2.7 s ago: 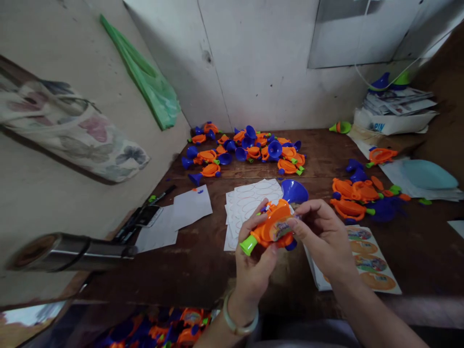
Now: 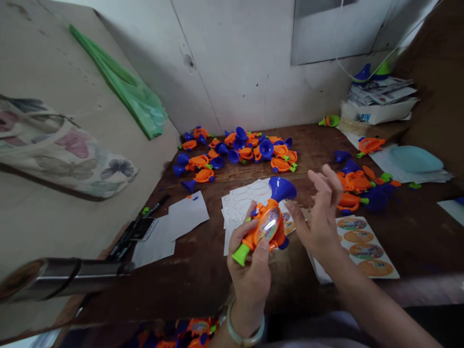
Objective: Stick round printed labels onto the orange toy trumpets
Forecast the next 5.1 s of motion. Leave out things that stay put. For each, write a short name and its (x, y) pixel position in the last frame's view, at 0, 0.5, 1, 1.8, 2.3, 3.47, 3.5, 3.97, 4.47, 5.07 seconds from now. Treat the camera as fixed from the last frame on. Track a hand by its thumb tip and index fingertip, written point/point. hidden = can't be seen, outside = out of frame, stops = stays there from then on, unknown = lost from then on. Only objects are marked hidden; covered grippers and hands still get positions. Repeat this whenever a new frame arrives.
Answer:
orange toy trumpet: (265, 222) (204, 240) (197, 248) stops
nearly empty label sheet: (252, 205) (252, 205) (266, 218) (260, 256) (247, 255) (288, 236) (290, 234) (290, 227) (275, 205) (264, 202)
colourful oval label: hidden (280, 218) (280, 218) (269, 239) (268, 241) (298, 202) (300, 200) (306, 216) (308, 240) (364, 162)
orange oval label: hidden (286, 227) (286, 227) (279, 251) hidden (286, 247) (287, 247) (285, 233) (298, 254) (339, 169)
left hand: (263, 235)/(258, 223) (214, 249)/(215, 235) (272, 244)/(268, 217) (257, 207)/(253, 195) (254, 214)/(254, 207) (252, 192)/(250, 189) (252, 192)/(251, 189) (262, 194)/(256, 191) (269, 179)/(265, 178) (283, 177)/(286, 168)

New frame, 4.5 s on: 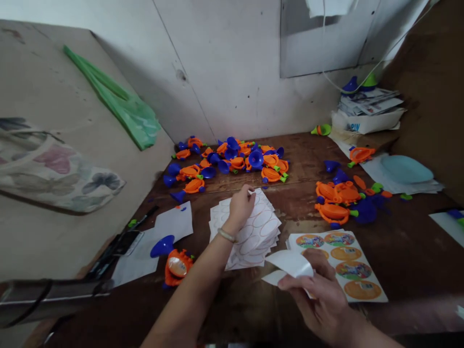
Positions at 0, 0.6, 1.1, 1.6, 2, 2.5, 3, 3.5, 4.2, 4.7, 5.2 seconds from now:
orange toy trumpet: (271, 175) (273, 181) (269, 244) (265, 255) (257, 245) (269, 251) (274, 246) (275, 245) (275, 245) (273, 247) (273, 239)
nearly empty label sheet: (255, 223) (243, 220) stops
colourful oval label: (290, 261) (345, 177) (306, 175) (297, 182) (334, 162) (311, 182) (312, 181) (310, 182) (311, 187) (309, 183) (298, 187)
orange oval label: (276, 278) (319, 185) (282, 184) (282, 184) (281, 217) (280, 255) (280, 253) (281, 250) (283, 249) (281, 251) (278, 244)
left hand: (257, 190)/(254, 189) (273, 189)/(275, 179) (262, 239)/(266, 221) (280, 258)/(264, 236) (247, 236)/(251, 228) (278, 271)/(258, 238) (285, 268)/(264, 235) (281, 260)/(265, 234) (277, 252)/(265, 236) (276, 258)/(262, 239) (267, 247)/(261, 222)
right hand: (285, 281)/(274, 286) (324, 220)/(349, 193) (278, 248)/(316, 197) (287, 252)/(295, 201) (294, 228)/(331, 184) (289, 237)/(326, 195) (289, 236)/(326, 195) (289, 235)/(325, 195) (293, 234)/(324, 199) (290, 230)/(293, 221) (290, 222)/(313, 184)

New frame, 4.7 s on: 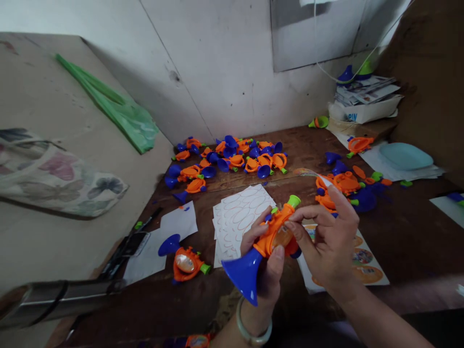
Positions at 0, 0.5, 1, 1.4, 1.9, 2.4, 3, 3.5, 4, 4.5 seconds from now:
orange toy trumpet: (274, 237) (273, 230) (279, 233) (270, 234) (271, 235) (271, 235) (251, 252) (193, 270) hidden hidden
colourful oval label: (306, 173) (296, 178) (275, 218) (276, 240) (274, 238) (274, 239) (258, 257) (192, 273) hidden hidden
left hand: (278, 247)/(263, 231) (268, 238)/(262, 215) (277, 240)/(264, 214) (273, 255)/(259, 220) (274, 251)/(264, 221) (272, 246)/(262, 224) (245, 256)/(241, 238) (188, 263)/(186, 267) unknown
right hand: (290, 220)/(292, 211) (290, 213)/(310, 175) (276, 263)/(275, 228) (278, 227)/(285, 225) (281, 224)/(284, 225) (280, 222)/(280, 225) (275, 235)/(296, 188) (284, 248)/(276, 231) (295, 260)/(283, 238) (287, 207)/(281, 192)

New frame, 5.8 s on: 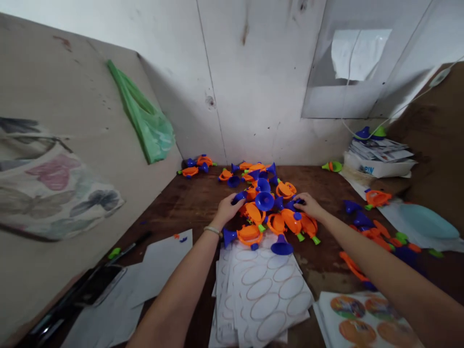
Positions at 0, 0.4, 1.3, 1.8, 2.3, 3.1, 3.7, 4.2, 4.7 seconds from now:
printed label sheet: (370, 324) (370, 324) (360, 334) (370, 346) outside outside outside outside (282, 313)
colourful oval label: hidden hidden hidden hidden outside outside hidden outside (319, 232)
orange oval label: hidden hidden hidden hidden outside outside outside outside (305, 262)
colourful oval label: hidden hidden hidden hidden outside outside outside outside (284, 338)
left hand: (244, 199)/(242, 195) (254, 220)/(248, 199) outside/(314, 346) (328, 336)/(305, 314) outside/(331, 336) outside outside outside (270, 299)/(269, 294)
right hand: (289, 202)/(289, 195) (304, 225)/(298, 213) outside outside outside/(407, 346) outside unknown

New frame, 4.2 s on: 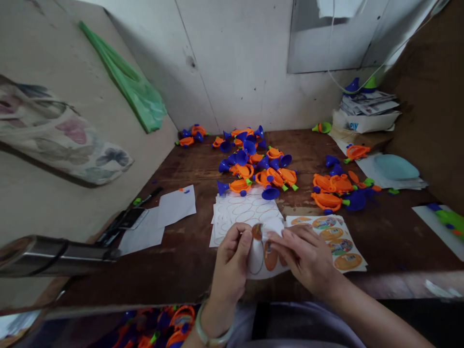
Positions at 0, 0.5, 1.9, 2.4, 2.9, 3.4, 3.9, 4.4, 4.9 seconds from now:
orange toy trumpet: (265, 179) (265, 179) (266, 227) (265, 228) (265, 227) (263, 229) (261, 232) (263, 225) (259, 226)
printed label sheet: (267, 249) (258, 229) (244, 212) stops
colourful oval label: (274, 227) (280, 168) (314, 172) (311, 172) (307, 172) (317, 183) (315, 174) (303, 162) (253, 214)
orange oval label: (257, 233) (268, 189) (281, 229) (282, 230) (279, 229) (271, 234) (269, 237) (269, 231) hidden
colourful oval label: (270, 255) (257, 240) hidden hidden hidden hidden hidden hidden hidden
left hand: (256, 230)/(255, 240) (249, 221)/(248, 218) (285, 265)/(260, 218) (276, 240)/(256, 221) (270, 237)/(254, 220) (265, 243)/(252, 222) (265, 246)/(252, 225) (259, 232)/(258, 215) (267, 237)/(251, 210)
right hand: (279, 242)/(265, 235) (276, 203)/(268, 191) (273, 227)/(316, 181) (273, 231)/(314, 182) (272, 228)/(311, 184) (282, 223)/(327, 192) (279, 217)/(318, 184) (283, 207)/(314, 174) (267, 260)/(270, 219)

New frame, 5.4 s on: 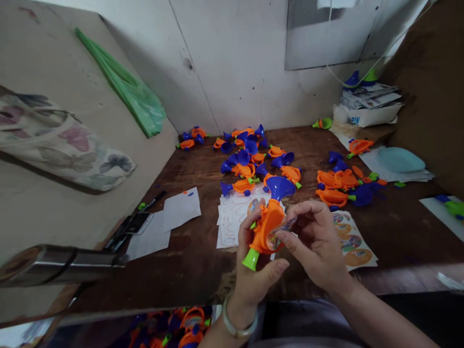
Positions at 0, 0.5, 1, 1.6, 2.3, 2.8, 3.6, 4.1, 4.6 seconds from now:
orange toy trumpet: (268, 225) (266, 223) (266, 220) (265, 220) (263, 222) (213, 233) (196, 253) stops
printed label sheet: (251, 212) (251, 212) (251, 212) (251, 212) (251, 212) (261, 226) (256, 224) (249, 229) (242, 227)
colourful oval label: (281, 231) (279, 229) (278, 226) (277, 226) (271, 227) hidden hidden hidden hidden
colourful oval label: hidden hidden hidden hidden hidden (263, 237) (258, 241) (261, 240) (260, 290)
left hand: (287, 262)/(260, 212) (276, 240)/(258, 211) (272, 235)/(259, 210) (269, 233)/(258, 210) (268, 238)/(257, 213) (223, 246)/(219, 225) (232, 231)/(241, 215) (252, 232)/(244, 212) (234, 221)/(232, 211)
right hand: (275, 231)/(295, 217) (275, 229)/(292, 219) (275, 227)/(291, 218) (277, 228)/(287, 219) (276, 212)/(290, 199) (276, 205)/(279, 193) (279, 197)/(282, 187) (268, 224)/(263, 222) (276, 277)/(267, 287)

